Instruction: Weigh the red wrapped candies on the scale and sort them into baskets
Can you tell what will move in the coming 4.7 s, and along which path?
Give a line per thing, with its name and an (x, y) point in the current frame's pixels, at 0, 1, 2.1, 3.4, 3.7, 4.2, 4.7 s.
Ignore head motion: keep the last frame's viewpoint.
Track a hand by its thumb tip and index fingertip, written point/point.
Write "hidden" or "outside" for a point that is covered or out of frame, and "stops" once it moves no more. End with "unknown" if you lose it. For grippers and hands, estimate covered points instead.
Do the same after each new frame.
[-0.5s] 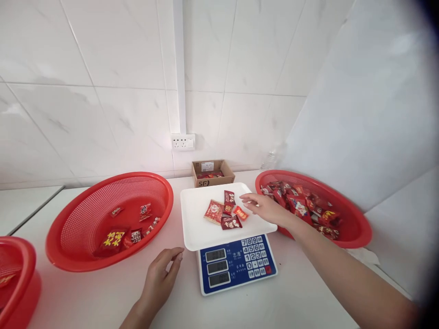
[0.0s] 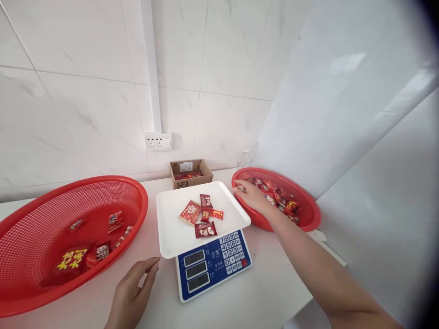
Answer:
small orange-red candy: (216, 214) (216, 214) (216, 214) (228, 213) (224, 210) (214, 209) (215, 209)
large red packet with gold emblem: hidden (243, 189) (208, 213) stops
left hand: (156, 270)/(159, 263) (156, 268)/(161, 263) (156, 268)/(162, 263) (155, 257)/(159, 257) stops
right hand: (235, 190)/(233, 184) (249, 190)/(247, 183) (259, 231)/(256, 224) (231, 214)/(227, 200) (228, 210)/(222, 205) (219, 221)/(212, 214) (220, 213)/(218, 217)

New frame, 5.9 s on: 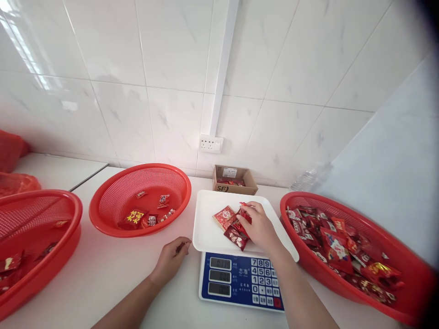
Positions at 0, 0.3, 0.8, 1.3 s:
small orange-red candy: (244, 208) (259, 208) (300, 240) (283, 246)
large red packet with gold emblem: (245, 222) (253, 231) stops
right hand: (240, 215)/(237, 208) (254, 211)/(251, 206) (294, 244)/(296, 234) (283, 252)/(281, 243)

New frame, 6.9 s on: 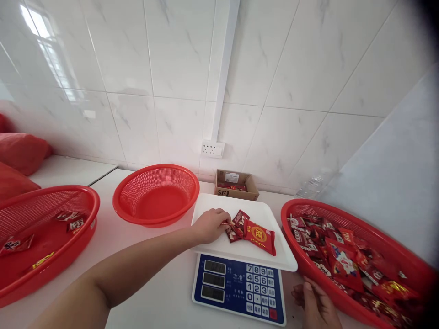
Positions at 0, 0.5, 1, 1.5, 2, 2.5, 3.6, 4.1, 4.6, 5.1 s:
dark red candy with white lettering: (233, 234) (205, 221) (180, 209) (157, 199) stops
large red packet with gold emblem: (259, 236) (259, 236) (259, 236) (262, 238) (254, 227) hidden (155, 211) stops
red polka-dot candy: hidden hidden hidden hidden hidden hidden hidden hidden (339, 233) (255, 211)
left hand: (228, 225)/(231, 225) (240, 241)/(247, 237) (188, 193)/(195, 193) (257, 243)/(254, 216) (256, 239)/(258, 219) (183, 201)/(182, 187) (178, 239)/(178, 231) (181, 240)/(181, 232) stops

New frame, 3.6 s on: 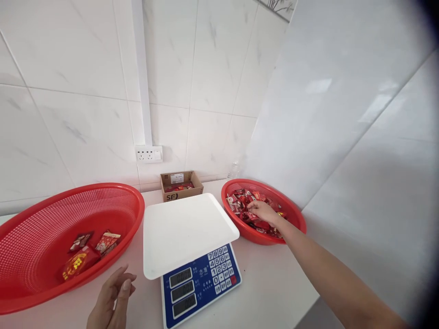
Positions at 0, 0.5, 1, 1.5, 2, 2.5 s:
dark red candy with white print: hidden hidden hidden (207, 221) (196, 229) (196, 229)
red polka-dot candy: hidden hidden (254, 199) (204, 206) (205, 207) hidden
left hand: (128, 281)/(126, 269) (133, 279)/(131, 268) (134, 279)/(132, 269) (131, 281)/(133, 269) (132, 281)/(134, 270) (132, 281)/(136, 272)
right hand: (251, 210)/(245, 209) (244, 222)/(239, 207) (249, 202)/(248, 199) (199, 215)/(195, 205) (202, 201)/(199, 193) (173, 243)/(169, 223)

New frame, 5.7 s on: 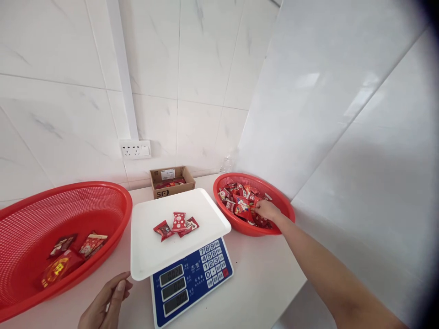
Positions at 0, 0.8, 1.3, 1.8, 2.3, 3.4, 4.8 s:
red polka-dot candy: (179, 221) (179, 221) (179, 221) (177, 218) (172, 215) (174, 219) (174, 219)
orange-red candy with yellow text: hidden (179, 244) (179, 244) (177, 237) hidden (186, 236) (186, 236)
dark red candy with gold lettering: hidden (193, 227) (187, 217) (193, 215) stops

